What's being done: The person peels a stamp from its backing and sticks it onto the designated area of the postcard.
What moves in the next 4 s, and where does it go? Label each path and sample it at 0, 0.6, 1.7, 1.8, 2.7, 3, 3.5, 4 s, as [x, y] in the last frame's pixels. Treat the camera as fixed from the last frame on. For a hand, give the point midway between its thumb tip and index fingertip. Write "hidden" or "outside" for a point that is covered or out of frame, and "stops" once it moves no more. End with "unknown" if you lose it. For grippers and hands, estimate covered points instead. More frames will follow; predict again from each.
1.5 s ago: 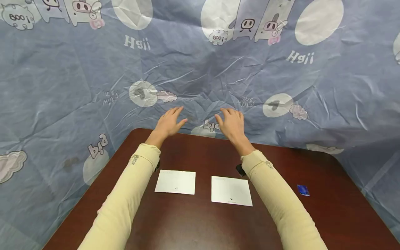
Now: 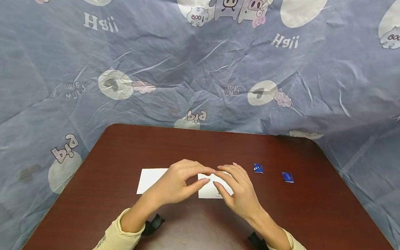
blue postage stamp: [258, 168] [258, 168] [256, 165] [256, 165] [257, 159] [261, 162] [245, 174] [224, 176]
left hand: [217, 177] [230, 200] [231, 203] [230, 203] [228, 196] [229, 197] [230, 180] [224, 175]
right hand: [220, 177] [242, 172] [261, 169] [262, 170] [266, 161] [271, 164] [253, 176] [232, 180]

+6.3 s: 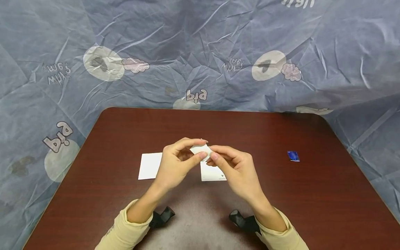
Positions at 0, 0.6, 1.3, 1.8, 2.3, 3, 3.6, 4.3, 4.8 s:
blue postage stamp: [202, 152] [202, 151] [202, 150] [202, 151] [205, 143] [203, 143] stops
right hand: [213, 154] [215, 153] [214, 154] [214, 155] [214, 149] [212, 148] [212, 148] [210, 147] [209, 146]

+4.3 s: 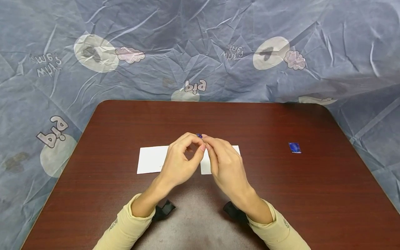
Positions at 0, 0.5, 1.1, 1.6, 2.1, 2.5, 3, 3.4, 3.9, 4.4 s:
blue postage stamp: [200, 136] [200, 138] [201, 139] [203, 141] [204, 141] [204, 141] stops

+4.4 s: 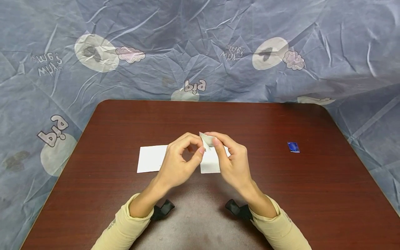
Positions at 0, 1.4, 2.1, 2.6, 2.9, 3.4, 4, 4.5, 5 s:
blue postage stamp: [208, 140] [210, 141] [211, 141] [212, 140] [215, 136] [217, 135] stops
small white backing paper: hidden [206, 149] [205, 149] [204, 147] [204, 144] [194, 144] hidden hidden hidden
left hand: [208, 149] [207, 153] [206, 153] [204, 153] [202, 151] [191, 134] [176, 122] [172, 140] [171, 151]
right hand: [214, 138] [216, 137] [217, 137] [219, 135] [223, 132] [226, 131] stops

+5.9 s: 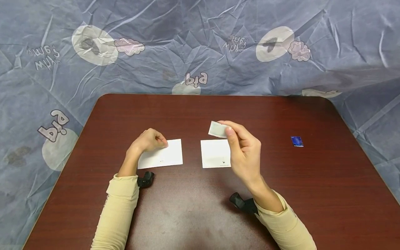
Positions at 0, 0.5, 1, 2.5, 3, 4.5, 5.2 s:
blue postage stamp: [218, 129] [218, 129] [218, 129] [213, 131] [216, 130] [202, 136] [202, 142]
small white backing paper: hidden hidden [160, 140] [111, 136] stops
left hand: [170, 146] [170, 151] [161, 137] [108, 130] [127, 105] [205, 141] [201, 144]
right hand: [227, 126] [227, 126] [228, 125] [222, 128] [224, 125] [208, 138] [203, 142]

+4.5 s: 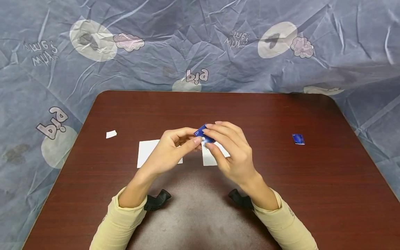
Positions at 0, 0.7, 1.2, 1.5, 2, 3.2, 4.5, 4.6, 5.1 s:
blue postage stamp: [204, 134] [203, 141] [202, 141] [200, 142] [200, 137] [185, 140] [175, 144] stops
left hand: [206, 139] [202, 143] [203, 142] [203, 143] [202, 139] [176, 150] [176, 155] [176, 155] unknown
right hand: [210, 136] [204, 141] [209, 132] [207, 136] [207, 134] [191, 136] [180, 140] stops

